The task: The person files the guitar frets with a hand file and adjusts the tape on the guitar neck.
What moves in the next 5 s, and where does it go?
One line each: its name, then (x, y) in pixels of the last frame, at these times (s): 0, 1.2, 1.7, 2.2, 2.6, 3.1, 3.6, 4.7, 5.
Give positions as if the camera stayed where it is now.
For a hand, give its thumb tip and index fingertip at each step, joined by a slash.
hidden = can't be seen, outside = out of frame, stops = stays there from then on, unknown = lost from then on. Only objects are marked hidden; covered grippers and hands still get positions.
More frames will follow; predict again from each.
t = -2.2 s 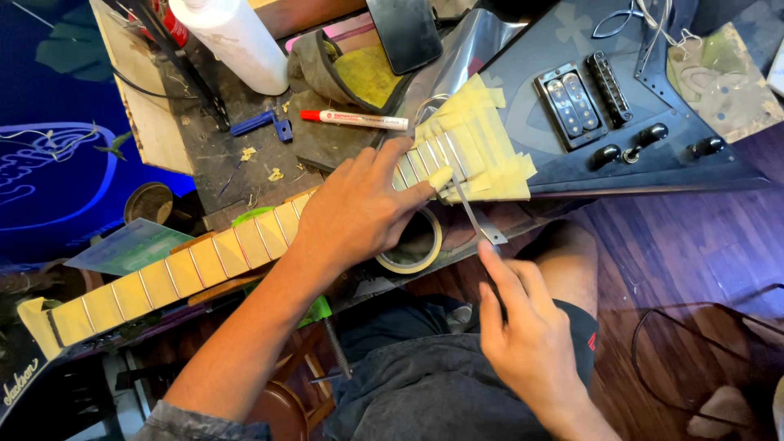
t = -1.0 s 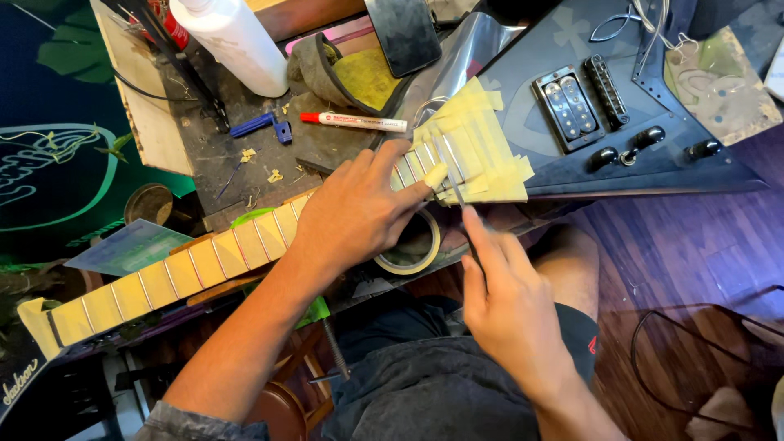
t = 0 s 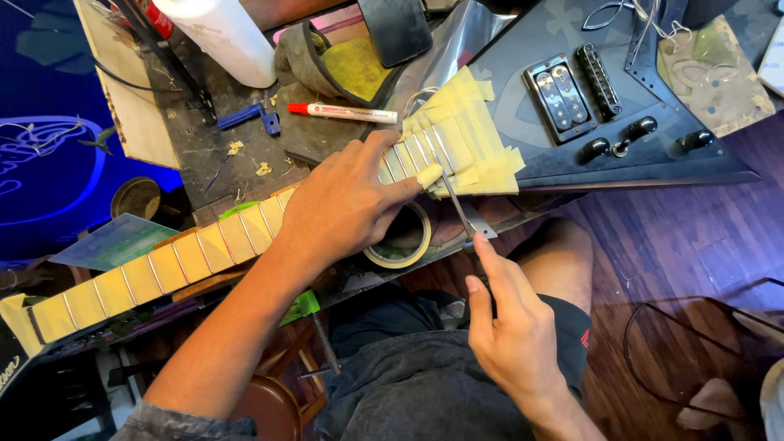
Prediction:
metal hand file with black handle: (469, 230) (456, 208) (452, 198) (450, 189) (459, 212) (469, 229) (465, 223) (453, 196) (471, 235)
right hand: (478, 280)/(480, 237) (463, 255)/(471, 207) (458, 243)/(466, 196) (456, 232)/(464, 185) (465, 258)/(472, 208) (474, 276)/(479, 233) (470, 270)/(476, 224) (460, 239)/(464, 190) (480, 283)/(485, 239)

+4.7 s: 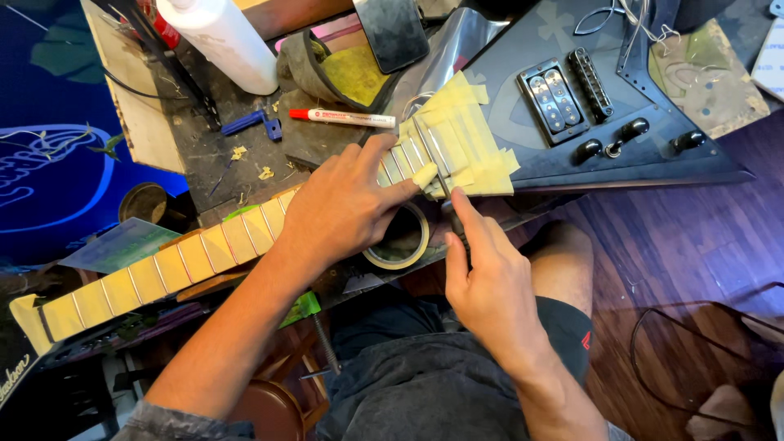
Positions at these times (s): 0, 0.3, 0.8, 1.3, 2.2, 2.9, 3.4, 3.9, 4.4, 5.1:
metal hand file with black handle: (447, 196) (465, 234) (466, 237) (459, 224) (462, 230) (466, 242) (460, 231) (482, 220) (463, 229) (464, 232)
right hand: (454, 239)/(458, 190) (474, 282)/(479, 238) (470, 290)/(473, 245) (465, 274)/(464, 233) (466, 274)/(471, 232) (478, 287)/(480, 246) (467, 276)/(473, 230) (497, 261)/(498, 213) (479, 267)/(475, 227) (480, 275)/(476, 237)

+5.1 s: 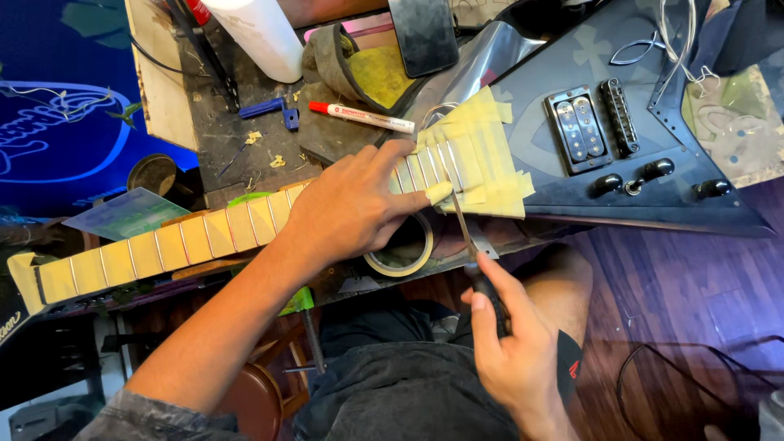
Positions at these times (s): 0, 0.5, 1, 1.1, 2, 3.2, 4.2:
metal hand file with black handle: (472, 251) (466, 224) (462, 204) (474, 243) (452, 223) (466, 251) (470, 256)
left hand: (401, 212)/(432, 195) (409, 213)/(427, 192) (414, 206)/(433, 189) (412, 213)/(427, 190) (412, 212)/(419, 204) (414, 215)/(415, 214) (410, 213)/(419, 212)
right hand: (483, 297)/(484, 257) (482, 261)/(478, 222) (477, 236)/(470, 202) (491, 285)/(489, 242) (462, 264)/(464, 221) (479, 300)/(479, 251) (476, 305)/(483, 258)

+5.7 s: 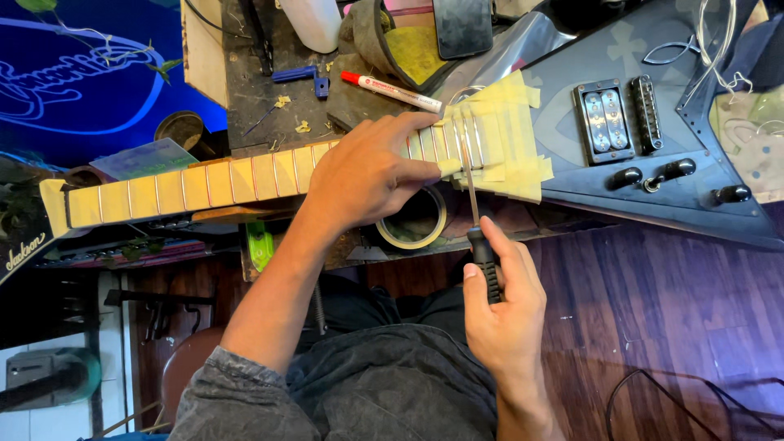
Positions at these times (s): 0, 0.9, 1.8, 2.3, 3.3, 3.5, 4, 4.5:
metal hand file with black handle: (475, 220) (462, 167) (517, 285) (516, 269) (486, 234) (484, 247) (485, 250) (485, 206)
left hand: (424, 183)/(434, 182) (422, 182)/(439, 175) (444, 180)/(434, 121) (438, 185)/(413, 131) (423, 180)/(448, 173) (418, 182)/(454, 175) (414, 192)/(447, 179) (420, 185)/(445, 171)
right hand: (474, 266)/(484, 222) (464, 209)/(469, 164) (509, 335)/(529, 290) (510, 323)/(531, 275) (488, 283)/(496, 238) (485, 297)/(491, 258) (486, 297)/(490, 260) (488, 252)/(493, 207)

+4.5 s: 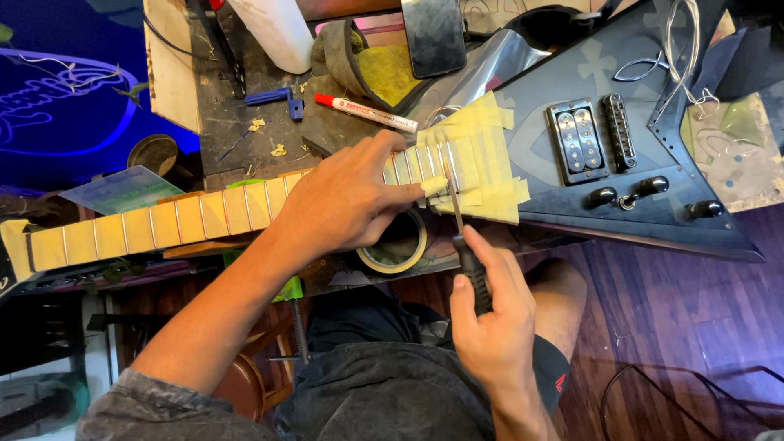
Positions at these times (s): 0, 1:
metal hand file with black handle: (461, 229) (450, 196)
right hand: (465, 276)/(469, 230) (457, 247)/(457, 198)

